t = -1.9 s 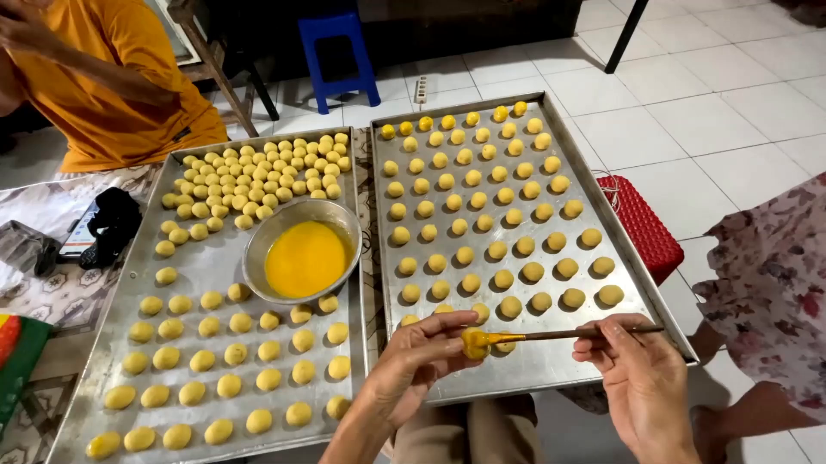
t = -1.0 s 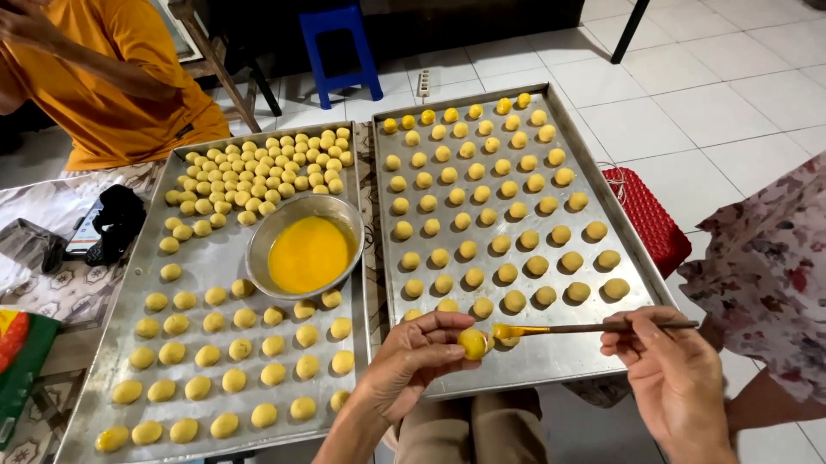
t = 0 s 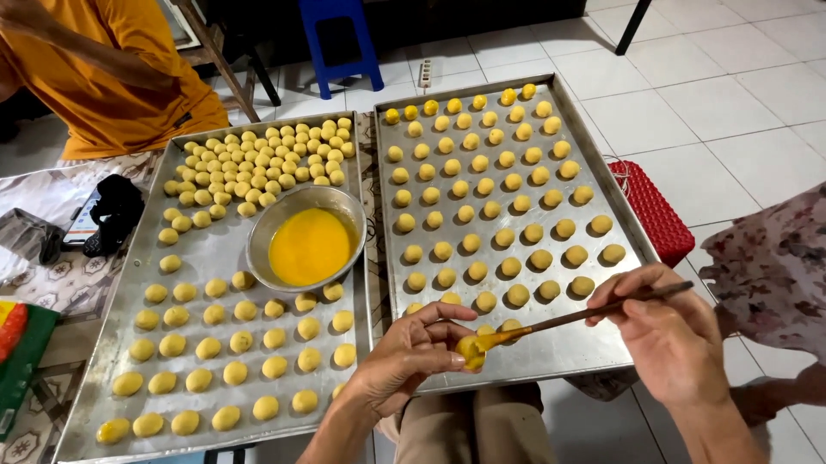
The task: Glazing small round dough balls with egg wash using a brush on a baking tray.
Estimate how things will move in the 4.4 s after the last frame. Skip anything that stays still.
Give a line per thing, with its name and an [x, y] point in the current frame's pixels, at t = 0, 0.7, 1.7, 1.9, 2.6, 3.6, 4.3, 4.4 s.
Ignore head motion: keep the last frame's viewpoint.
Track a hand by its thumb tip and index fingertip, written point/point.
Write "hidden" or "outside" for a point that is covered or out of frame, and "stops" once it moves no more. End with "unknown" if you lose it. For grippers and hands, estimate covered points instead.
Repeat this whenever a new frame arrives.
thin wooden-handled brush: [581, 314] [564, 306] [552, 303] [560, 295] [565, 302] [580, 307] stops
small yellow dough ball: [470, 353] [477, 366] [466, 365] [463, 361] [460, 357] [448, 320] [444, 316] [442, 316]
left hand: [465, 364]/[475, 318] [469, 377]/[481, 323] [459, 372]/[468, 321] [455, 370]/[465, 318] [451, 367]/[461, 316] [442, 324]/[443, 291] stops
right hand: [631, 308]/[619, 295] [603, 285]/[587, 286] [589, 284]/[574, 281] [596, 279]/[581, 275] [606, 288]/[592, 287] [620, 307]/[611, 301] [624, 316]/[615, 308] [622, 319]/[614, 311]

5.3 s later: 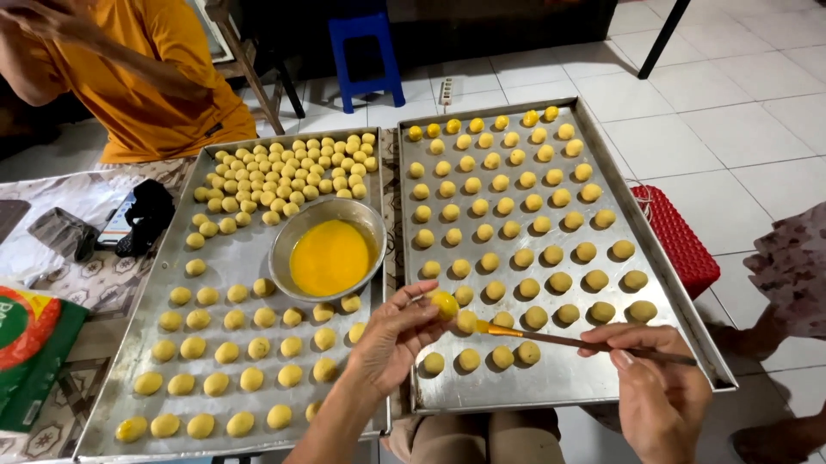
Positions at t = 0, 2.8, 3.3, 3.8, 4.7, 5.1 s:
thin wooden-handled brush: [583, 343] hidden hidden hidden [374, 241] [405, 225]
small yellow dough ball: [443, 305] hidden hidden [413, 154] stops
small yellow dough ball: [436, 147] [436, 147] [438, 142] [362, 158] [320, 320] [317, 311]
left hand: [437, 312]/[434, 287] [432, 154]/[435, 133] [434, 152]/[435, 142] [369, 173]/[361, 156] [336, 333]/[330, 308] [334, 323]/[325, 299]

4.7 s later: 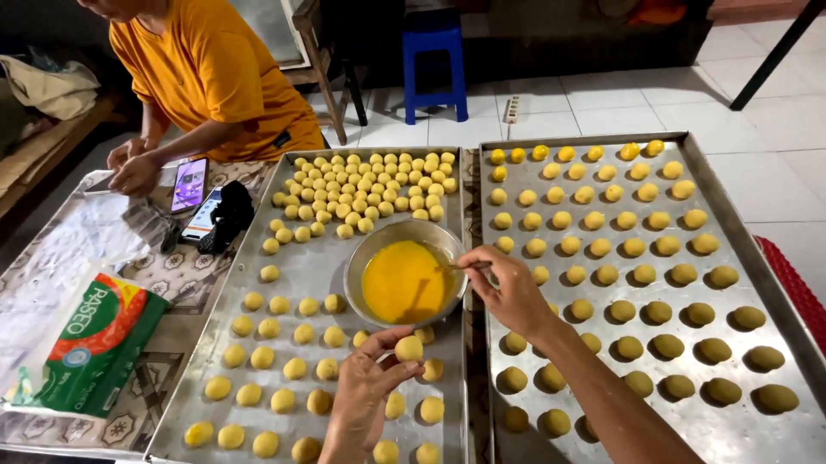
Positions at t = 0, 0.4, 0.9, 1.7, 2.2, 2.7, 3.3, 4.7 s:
thin wooden-handled brush: [465, 267] [497, 252] [491, 255] [492, 256] [486, 256] [481, 264] [494, 269] [712, 433]
small yellow dough ball: [409, 348] [406, 337] [402, 293] [413, 272] [406, 274] [403, 274] [404, 275] [538, 377]
left hand: [419, 362]/[411, 332] [417, 350]/[406, 321] [412, 301]/[396, 280] [423, 285]/[405, 262] [416, 286]/[399, 265] [410, 285]/[397, 265] [410, 289]/[398, 266] [529, 397]/[541, 347]
right hand: [468, 270]/[459, 266] [514, 248]/[511, 246] [521, 256]/[515, 252] [517, 252]/[510, 250] [511, 254]/[503, 252] [511, 269]/[505, 264] [524, 277]/[522, 273] outside/[779, 458]

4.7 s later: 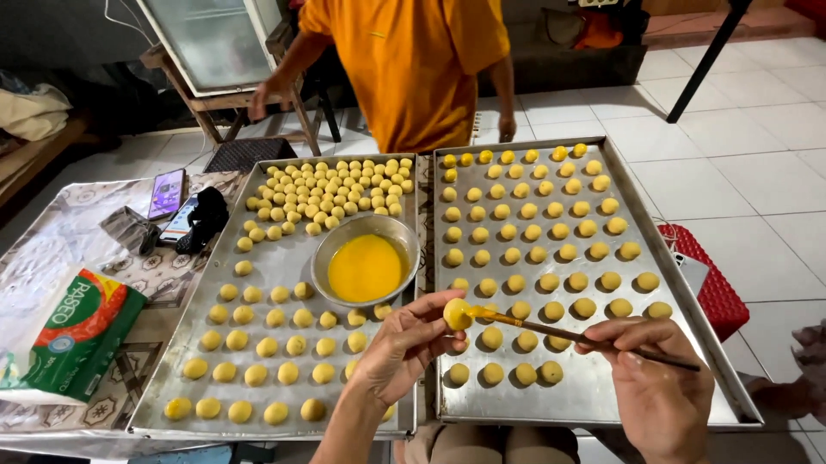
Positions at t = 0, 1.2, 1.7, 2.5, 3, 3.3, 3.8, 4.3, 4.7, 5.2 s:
thin wooden-handled brush: [578, 338] [575, 365] [601, 348] [584, 357] [585, 358] [576, 365] [581, 366] [575, 371] [582, 364] [463, 277]
small yellow dough ball: [458, 313] [468, 303] [466, 307] [471, 308] [462, 307] [462, 306] [463, 305] [463, 305] [461, 309] [392, 328]
left hand: [449, 326]/[463, 294] [470, 320]/[460, 290] [471, 325]/[458, 294] [477, 327]/[460, 298] [469, 323]/[453, 297] [468, 325]/[453, 296] [463, 320]/[452, 297] [466, 321]/[450, 296] [463, 325]/[451, 300] [385, 343]/[385, 317]
right hand: [629, 357]/[617, 346] [595, 389]/[592, 387] [639, 365]/[637, 357] [607, 368]/[606, 357] [613, 370]/[613, 361] [595, 373]/[592, 363] [599, 374]/[596, 367] [592, 380]/[592, 373] [603, 372]/[598, 364] [465, 290]/[455, 279]

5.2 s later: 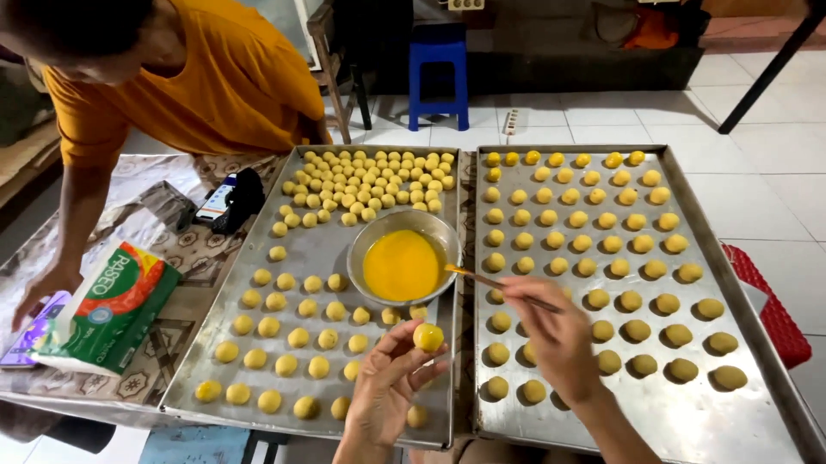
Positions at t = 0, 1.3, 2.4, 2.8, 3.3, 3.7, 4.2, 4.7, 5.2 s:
thin wooden-handled brush: [503, 287] [423, 300] [456, 248] [475, 242] [485, 232] [471, 241] [472, 245] [483, 245] [484, 251]
small yellow dough ball: [429, 336] [383, 346] [400, 328] [419, 323] [419, 320] [413, 317] [416, 312] [414, 309] [414, 280]
left hand: [421, 352]/[421, 324] [374, 355]/[375, 331] [385, 332]/[392, 320] [404, 324]/[407, 316] [402, 321]/[408, 311] [397, 318]/[402, 312] [397, 311]/[407, 303] [410, 313]/[408, 298] [404, 284]/[404, 269]
right hand: [515, 306]/[503, 293] [630, 182]/[645, 171] [461, 244]/[457, 245] [484, 236]/[481, 236] [506, 217]/[502, 222] [482, 245]/[475, 235] [481, 246]/[473, 241] [506, 238]/[498, 240] [515, 242]/[503, 246]

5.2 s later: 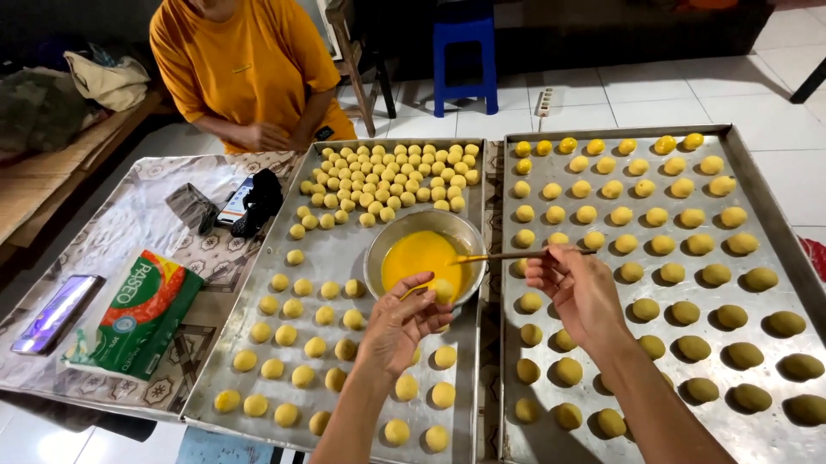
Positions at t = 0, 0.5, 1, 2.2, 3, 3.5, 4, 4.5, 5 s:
thin wooden-handled brush: [519, 255] [518, 268] [552, 270] [549, 285] [563, 294] [556, 302] [573, 312] [583, 313] [629, 330]
small yellow dough ball: [440, 291] [445, 289] [457, 297] [467, 320] [480, 343] [482, 351] [480, 333] [479, 329] [491, 326]
left hand: [430, 297]/[430, 278] [434, 292]/[432, 273] [452, 302]/[446, 282] [459, 327]/[460, 287] [469, 348]/[478, 297] [471, 354]/[483, 301] [469, 333]/[479, 293] [470, 333]/[479, 290] [485, 335]/[486, 293]
right hand: [555, 249]/[540, 253] [558, 258]/[547, 263] [596, 264]/[582, 271] [606, 273]/[590, 286] [612, 276]/[601, 290] [605, 280]/[598, 297] [629, 300]/[616, 313] [644, 309]/[629, 314] [691, 352]/[665, 338]

